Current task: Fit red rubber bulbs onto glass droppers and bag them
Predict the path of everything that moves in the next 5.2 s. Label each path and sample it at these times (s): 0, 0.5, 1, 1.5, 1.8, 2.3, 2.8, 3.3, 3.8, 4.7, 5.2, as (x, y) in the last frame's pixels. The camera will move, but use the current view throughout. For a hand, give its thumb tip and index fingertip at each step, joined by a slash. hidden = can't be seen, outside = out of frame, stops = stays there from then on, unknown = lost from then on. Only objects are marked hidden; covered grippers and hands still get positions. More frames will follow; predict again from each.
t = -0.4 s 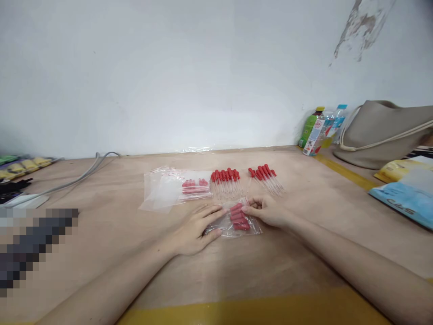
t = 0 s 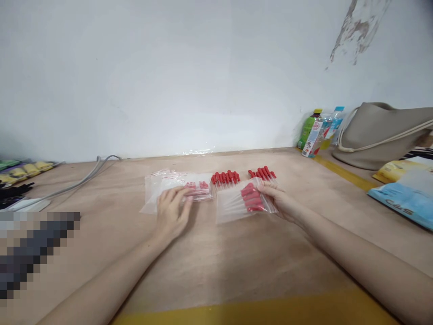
clear zip bag filled with red droppers: (244, 201) (200, 188) (187, 189) stops
clear zip bag: (162, 196) (164, 195) (161, 193) (170, 187) (228, 224) (230, 225) (233, 221) (234, 221) (234, 220) (230, 221) (234, 219)
glass dropper with red bulb: hidden hidden hidden hidden hidden (255, 180) (261, 196) (268, 196) (253, 205) (239, 221) (239, 222)
left hand: (188, 198)/(191, 191) (172, 197)/(167, 192) (164, 196)/(163, 200) (173, 191)/(177, 180) (220, 238)/(227, 216) (220, 236)/(227, 220) (224, 230)/(231, 217) (223, 234)/(231, 217) (224, 233)/(229, 211) (225, 235)/(231, 216) (223, 234)/(230, 217)
right hand: (256, 188)/(253, 189) (215, 181)/(217, 179) (201, 191)/(197, 189) (245, 187)/(246, 190) (248, 183)/(250, 176) (244, 176)/(247, 175) (257, 199)/(264, 178) (265, 198)/(275, 180) (259, 198)/(259, 195) (251, 226)/(253, 220) (256, 220)/(256, 219)

